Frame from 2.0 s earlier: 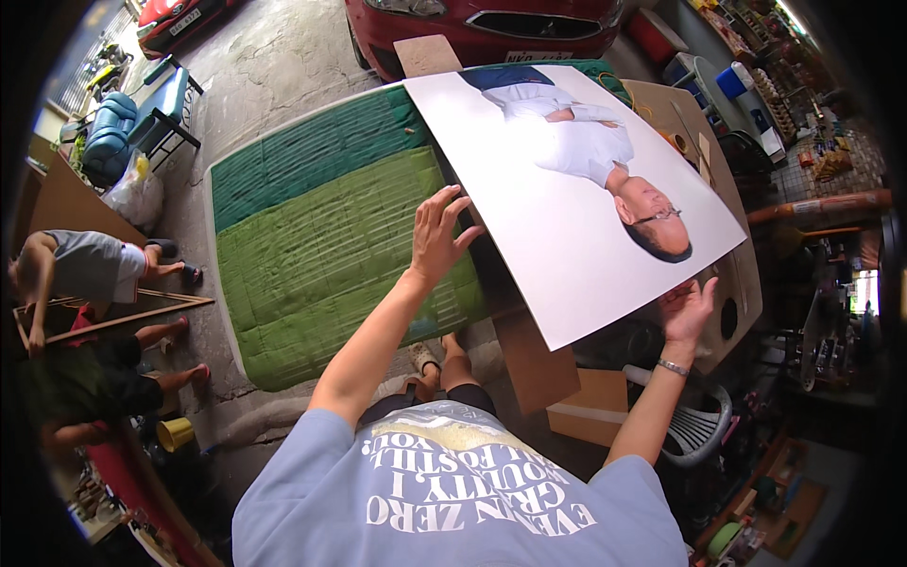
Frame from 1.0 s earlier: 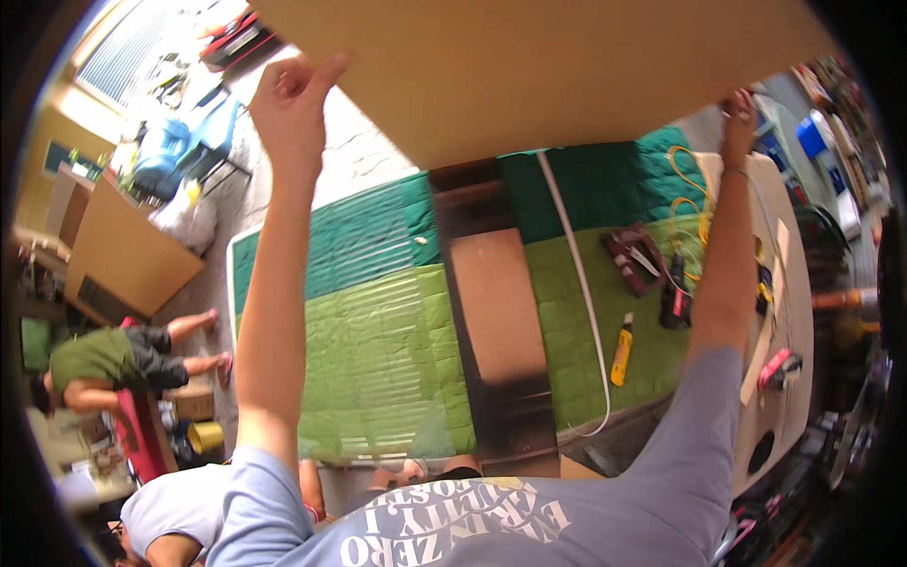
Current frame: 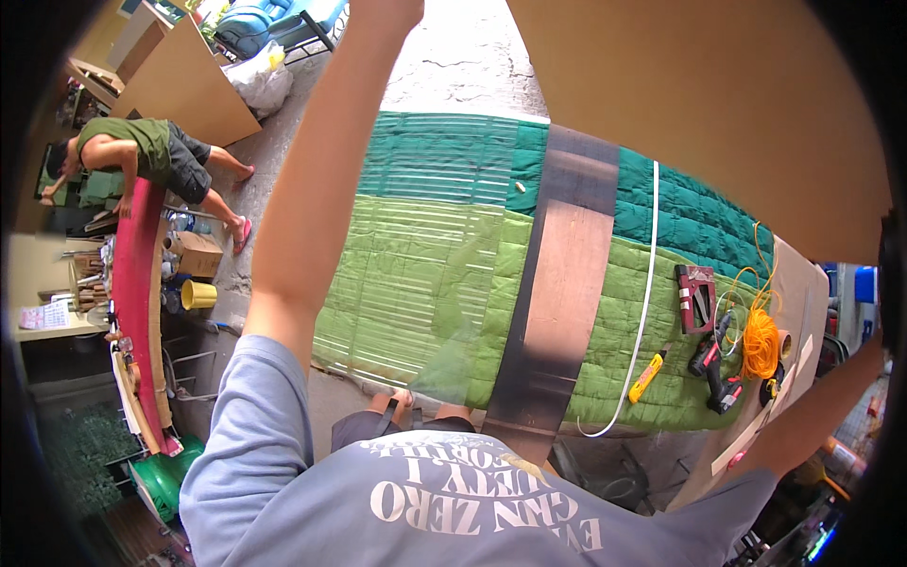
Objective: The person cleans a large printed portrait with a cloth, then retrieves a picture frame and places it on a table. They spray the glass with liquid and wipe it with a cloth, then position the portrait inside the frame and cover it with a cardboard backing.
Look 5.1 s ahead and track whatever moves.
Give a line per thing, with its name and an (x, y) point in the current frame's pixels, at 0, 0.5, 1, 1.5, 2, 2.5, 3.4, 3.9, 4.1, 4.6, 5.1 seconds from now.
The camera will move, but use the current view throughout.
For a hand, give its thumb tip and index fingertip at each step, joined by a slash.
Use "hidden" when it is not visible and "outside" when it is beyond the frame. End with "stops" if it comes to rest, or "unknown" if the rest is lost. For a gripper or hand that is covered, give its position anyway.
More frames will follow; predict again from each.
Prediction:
large printed portrait on brown board: (716, 106) (685, 210) (311, 249) (318, 237) (359, 225) (387, 221) (394, 213) (390, 217) (406, 225) (399, 230) (392, 230)
left hand: outside outside (135, 146)/(150, 142) (215, 207)/(215, 214) (251, 208)/(250, 214) (282, 199)/(280, 205) (291, 201)/(287, 204) (291, 204)/(286, 204) (290, 208)/(287, 206) (294, 210)/(290, 209) (298, 210)/(294, 211)

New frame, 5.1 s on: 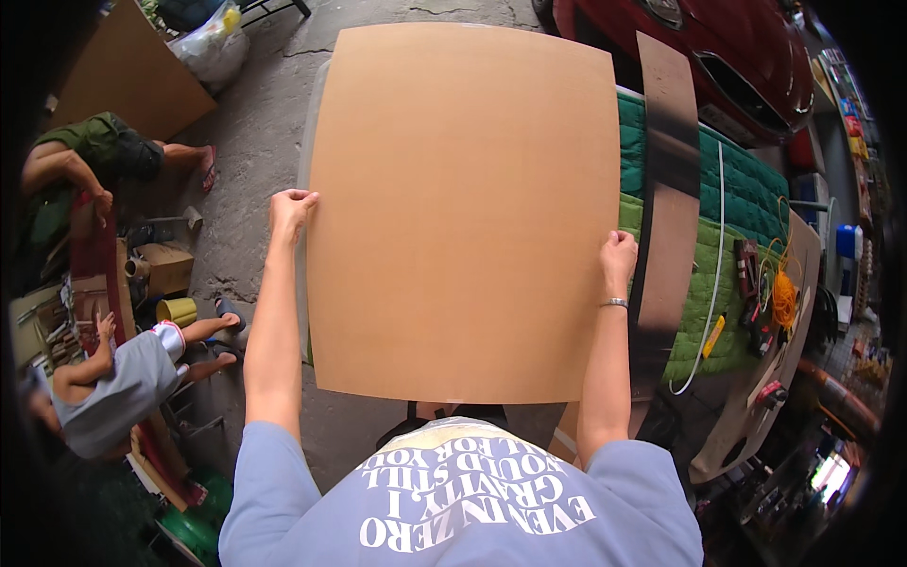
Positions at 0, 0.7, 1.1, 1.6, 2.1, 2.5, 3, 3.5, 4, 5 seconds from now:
large printed portrait on brown board: (465, 213) (467, 212) (467, 213) (357, 210) (234, 234) (229, 248) (200, 314) (269, 372) (582, 377) (543, 260)
clear glass sheet: hidden hidden hidden hidden hidden hidden hidden hidden (520, 410) (540, 259)
left hand: (317, 197)/(309, 198) (328, 198)/(318, 199) (318, 203)/(313, 205) (192, 212)/(192, 213) (79, 202)/(80, 205) (77, 196)/(78, 199) (54, 178)/(65, 164) unknown
right hand: (612, 231)/(615, 235) (620, 226)/(624, 234) (623, 222)/(620, 235) (545, 202)/(542, 213) (430, 216)/(432, 225) (416, 220)/(424, 228) (135, 147)/(202, 128) unknown

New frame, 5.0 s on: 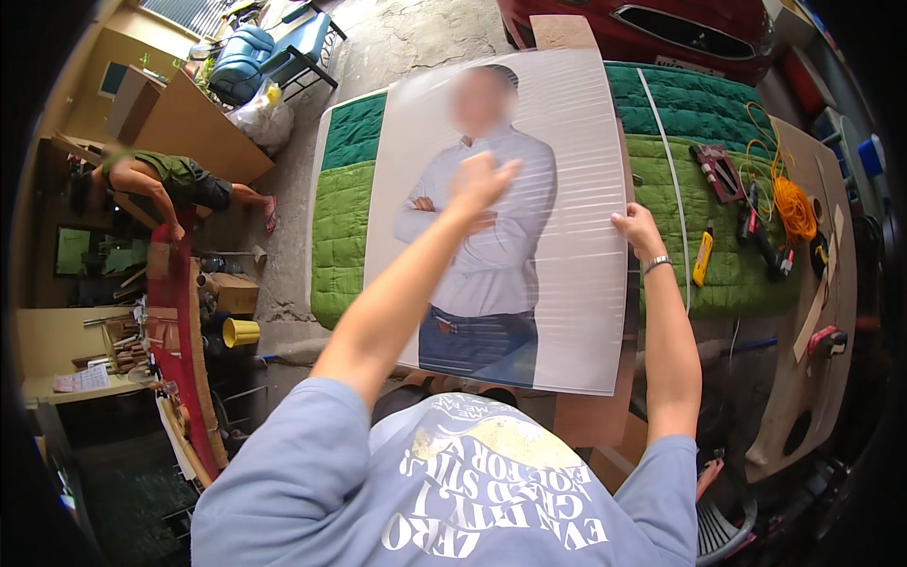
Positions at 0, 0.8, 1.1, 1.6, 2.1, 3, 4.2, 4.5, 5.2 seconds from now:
large printed portrait on brown board: (499, 220) (502, 223) (482, 207) (481, 206) (491, 204) (492, 209) (410, 214) (418, 220) (416, 230)
clear glass sheet: (496, 220) (500, 224) (481, 208) (479, 208) (491, 204) (492, 208) (410, 213) (418, 220) (416, 230)
left hand: (517, 166)/(492, 177) (409, 389)/(410, 395) (428, 396)/(433, 399) (430, 393)/(434, 400) (347, 300)/(340, 295) (369, 216)/(368, 212) (304, 218)/(305, 219) (312, 213)/(312, 214) (316, 344)/(308, 334)
right hand: (611, 214)/(614, 214) (507, 79)/(519, 77) (479, 62)/(484, 58) (478, 62)/(487, 61) (582, 110)/(590, 110) (625, 223)/(633, 227) (541, 173)/(538, 199) (535, 174)/(541, 195) (522, 368)/(540, 350)

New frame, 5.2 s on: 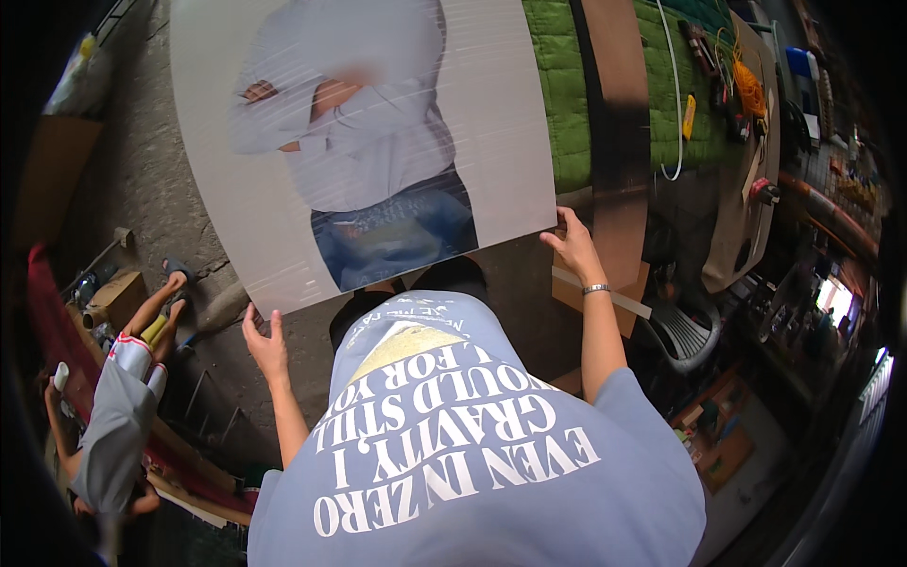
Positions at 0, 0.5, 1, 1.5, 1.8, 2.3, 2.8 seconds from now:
large printed portrait on brown board: (361, 99) (363, 118) (368, 147) (375, 157) (375, 155) stops
clear glass sheet: (361, 99) (363, 118) (368, 147) (375, 157) (375, 155) (368, 157) (368, 157)
left hand: (275, 311)/(253, 304) (253, 314)/(247, 310) (244, 314)/(253, 311) (232, 319)/(239, 320) (232, 311)/(237, 320) (225, 322)/(230, 327) (216, 325)/(223, 332)
right hand: (545, 233)/(554, 209) (560, 232)/(554, 221) (568, 226)/(563, 216) (561, 229)/(556, 220) (562, 227)/(558, 219) (514, 260)/(526, 249) (498, 265)/(508, 238)

